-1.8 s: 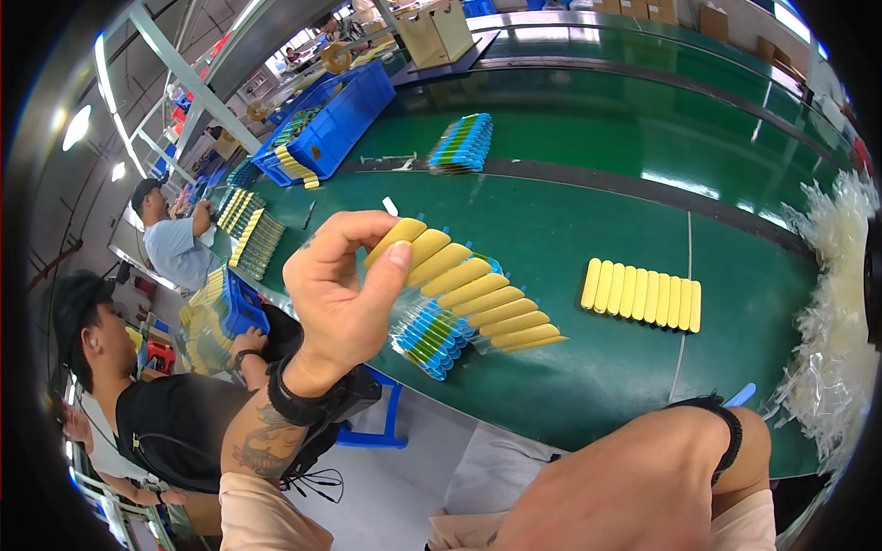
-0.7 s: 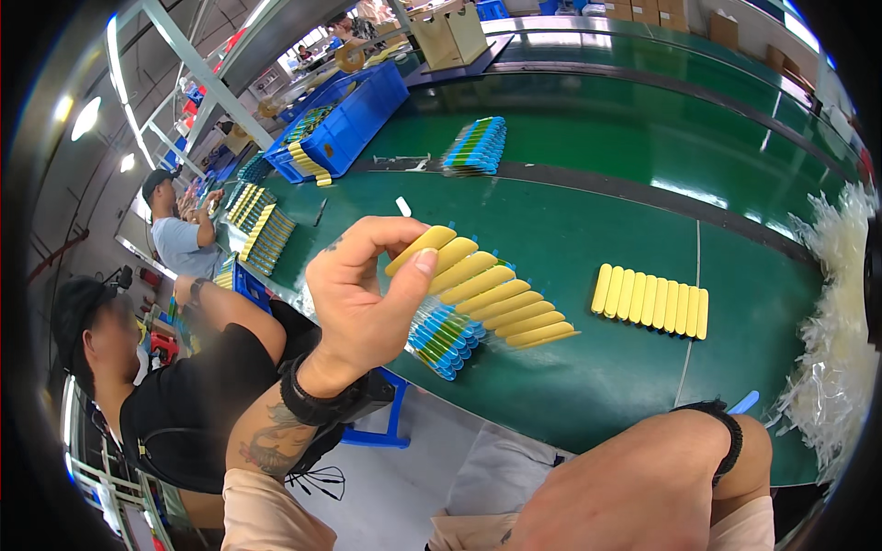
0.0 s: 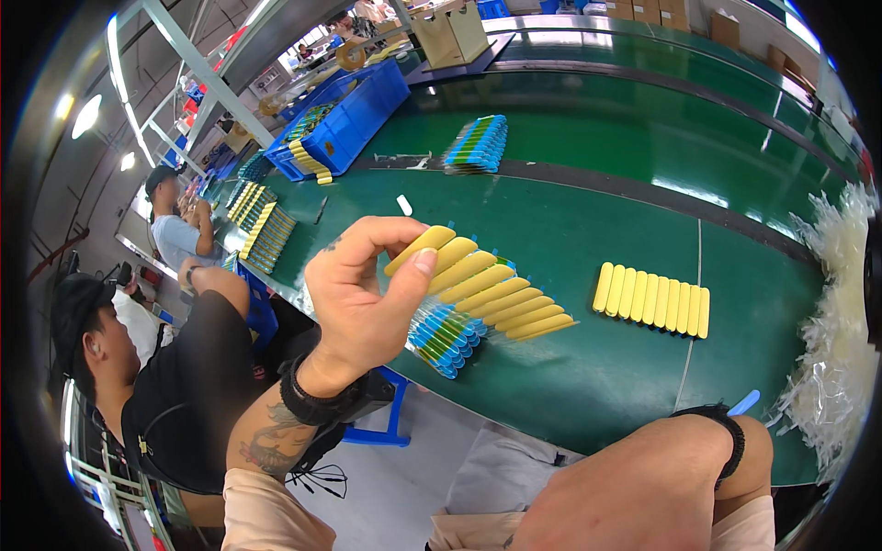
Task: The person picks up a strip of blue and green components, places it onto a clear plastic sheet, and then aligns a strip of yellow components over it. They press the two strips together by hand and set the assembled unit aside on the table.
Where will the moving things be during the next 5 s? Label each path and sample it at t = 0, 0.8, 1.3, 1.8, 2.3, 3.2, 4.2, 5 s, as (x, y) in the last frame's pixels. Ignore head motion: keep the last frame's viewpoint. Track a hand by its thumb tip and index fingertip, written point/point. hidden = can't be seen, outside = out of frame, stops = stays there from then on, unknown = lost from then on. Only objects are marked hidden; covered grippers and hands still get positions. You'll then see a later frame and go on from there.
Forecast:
yellow-backed blue and green component strip: (484, 287) (478, 293) (468, 287) (445, 319) (419, 435) (504, 540) (507, 535) (539, 533)
left hand: (425, 258)/(423, 234) (419, 261)/(414, 238) (409, 260)/(407, 237) (367, 295)/(364, 273) (359, 430)/(352, 411) (443, 526)/(440, 502) (435, 531)/(430, 504) outside

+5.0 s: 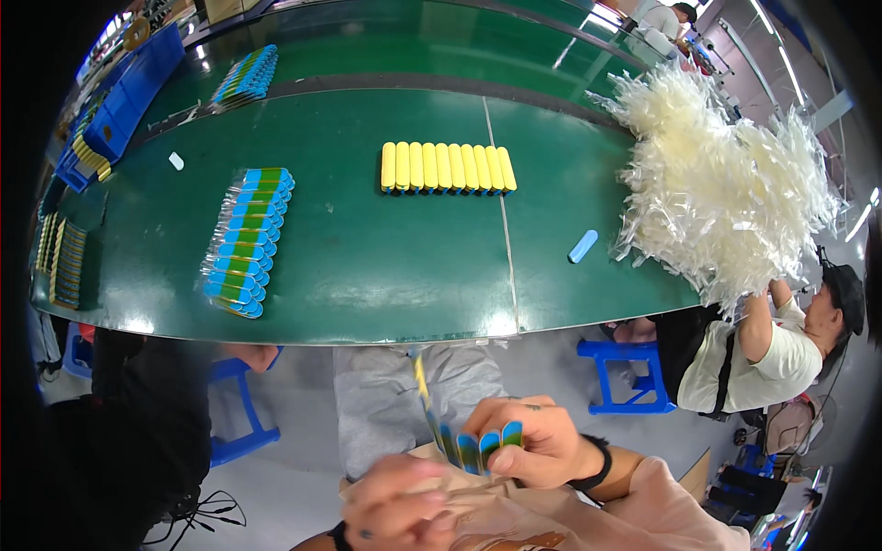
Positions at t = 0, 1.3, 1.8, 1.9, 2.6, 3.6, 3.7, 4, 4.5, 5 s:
yellow-backed blue and green component strip: (448, 441) (497, 311) (497, 311) (497, 311) (497, 311) (497, 311) (498, 308) (481, 292) (468, 273) (463, 269)
small flat blue scraper: (583, 247) (583, 247) (594, 262) (590, 265) hidden (587, 242) stops
left hand: (446, 529)/(424, 492) (413, 350)/(418, 304) (401, 300)/(408, 273) (401, 300)/(408, 274) (373, 286)/(382, 260) (444, 350)/(445, 293) (442, 350)/(447, 293) (438, 295)/(435, 273) (439, 274)/(433, 273) (443, 274)/(434, 274)
right hand: (485, 460)/(479, 444) (597, 275)/(594, 263) (586, 274)/(594, 256) (584, 281)/(593, 263) (457, 291)/(471, 272) (573, 246)/(570, 230) (572, 246)/(571, 229) (487, 318)/(482, 279) (469, 287)/(470, 277) (459, 288)/(464, 276)

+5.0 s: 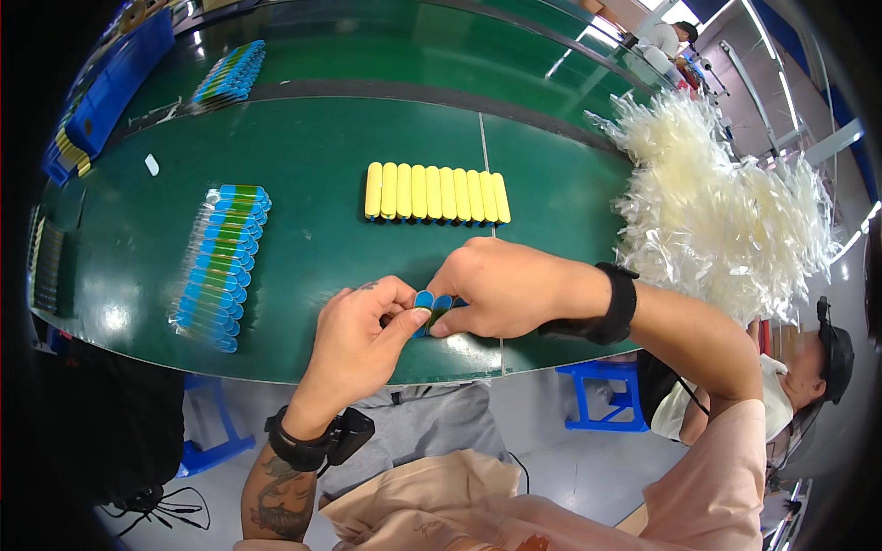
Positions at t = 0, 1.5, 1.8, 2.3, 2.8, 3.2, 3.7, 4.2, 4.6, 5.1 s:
yellow-backed blue and green component strip: (444, 306) (473, 308) (496, 312) (486, 306) (489, 337) (468, 330) (430, 316) (404, 175) (427, 186) (443, 195)
left hand: (422, 312)/(413, 311) (413, 314)/(404, 309) (426, 302)/(418, 304) (433, 331)/(442, 284) (437, 381)/(444, 353) (451, 519)/(445, 493) (342, 343)/(333, 300) (326, 165)/(327, 144) (365, 157)/(358, 144) (402, 177)/(391, 157)
right hand: (439, 329)/(445, 314) (481, 293)/(516, 295) (499, 300)/(524, 286) (526, 360)/(523, 294) (565, 356)/(553, 351) (562, 449)/(559, 443) (523, 286)/(519, 259) (489, 157)/(482, 151) (491, 176)/(483, 160) (501, 187)/(498, 166)

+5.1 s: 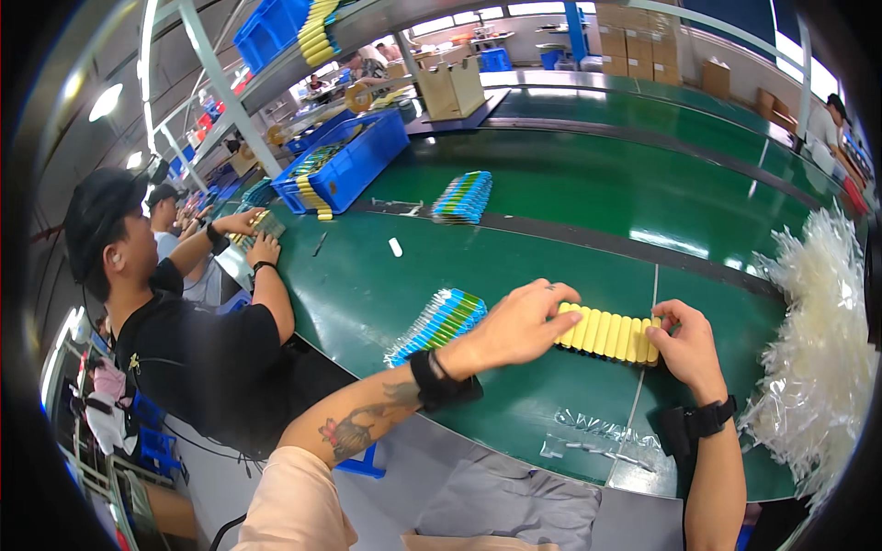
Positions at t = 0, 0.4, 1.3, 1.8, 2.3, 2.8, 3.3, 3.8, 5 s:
left hand: (574, 317)/(572, 299) outside outside outside outside (282, 506)/outside outside (368, 527)/outside (323, 473)/(405, 463)
right hand: (655, 332)/(657, 313) (665, 320)/(667, 307) (655, 327)/(655, 319) (661, 330)/(660, 321) (663, 323)/(662, 318) (663, 329)/(663, 324) (654, 341)/(656, 329) stops

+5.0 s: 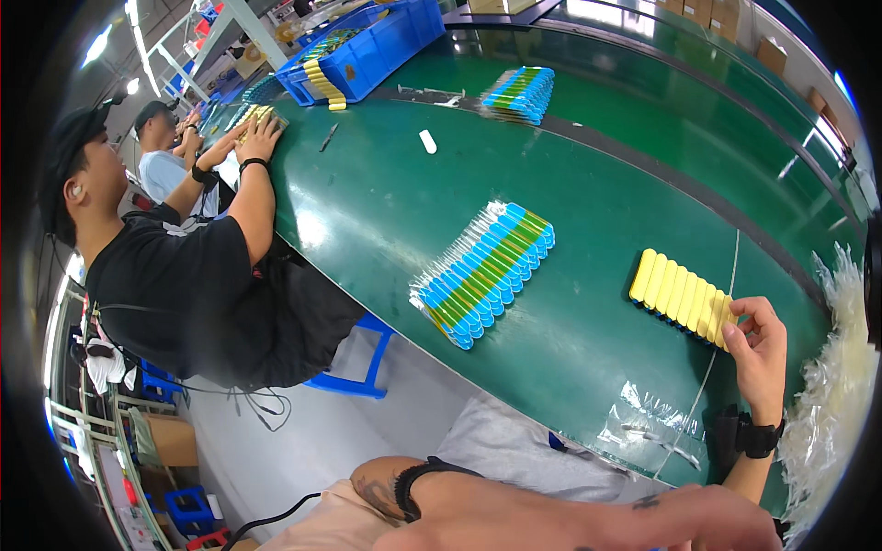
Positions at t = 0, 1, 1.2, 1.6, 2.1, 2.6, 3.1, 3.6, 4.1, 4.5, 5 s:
clear plastic film strip: (657, 424) (657, 424) (626, 418) (667, 422) (650, 404) (638, 386) hidden hidden hidden hidden hidden
right hand: (730, 330)/(734, 315) (629, 445)/(642, 406) (639, 429)/(648, 419) (686, 381)/(691, 361) (657, 417)/(670, 424) (631, 400)/(652, 396) unknown

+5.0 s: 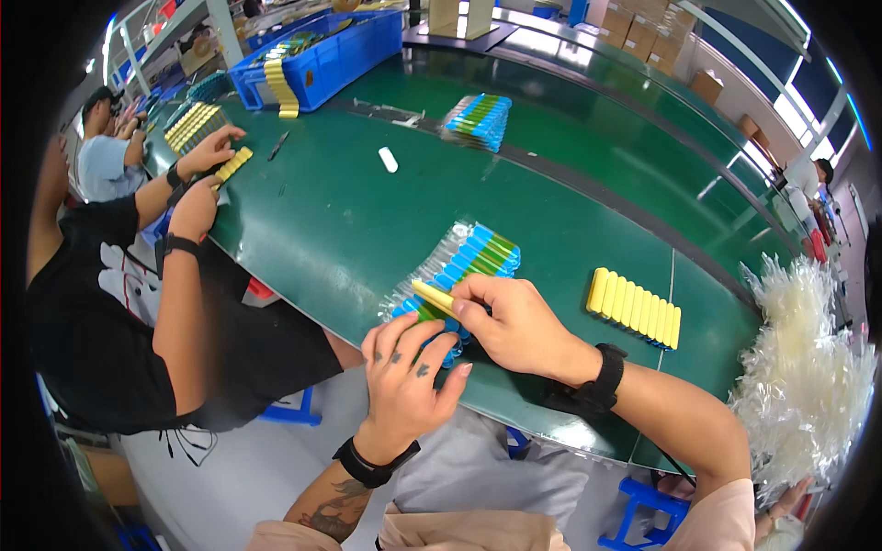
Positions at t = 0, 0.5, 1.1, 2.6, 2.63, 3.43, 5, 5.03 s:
small flat blue scraper: (704, 411) (704, 411) (704, 411) (663, 434) (658, 433) (668, 442) hidden hidden
yellow-backed blue and green component strip: (438, 298) (615, 183) (580, 463) (623, 450) (623, 450) (623, 450) (614, 422) (615, 422)
left hand: (460, 367)/(451, 341) (483, 380)/(460, 338) (538, 466)/(544, 454) (561, 412)/(570, 399) (559, 409)/(567, 396) (556, 404)/(563, 388) (594, 407)/(581, 408) (594, 407)/(581, 408)
right hand: (459, 306)/(459, 305) (647, 194)/(642, 187) (650, 458)/(647, 445) (667, 438)/(676, 432) (662, 438)/(670, 433) (669, 449)/(678, 446) (617, 438)/(632, 428) (620, 439)/(635, 429)

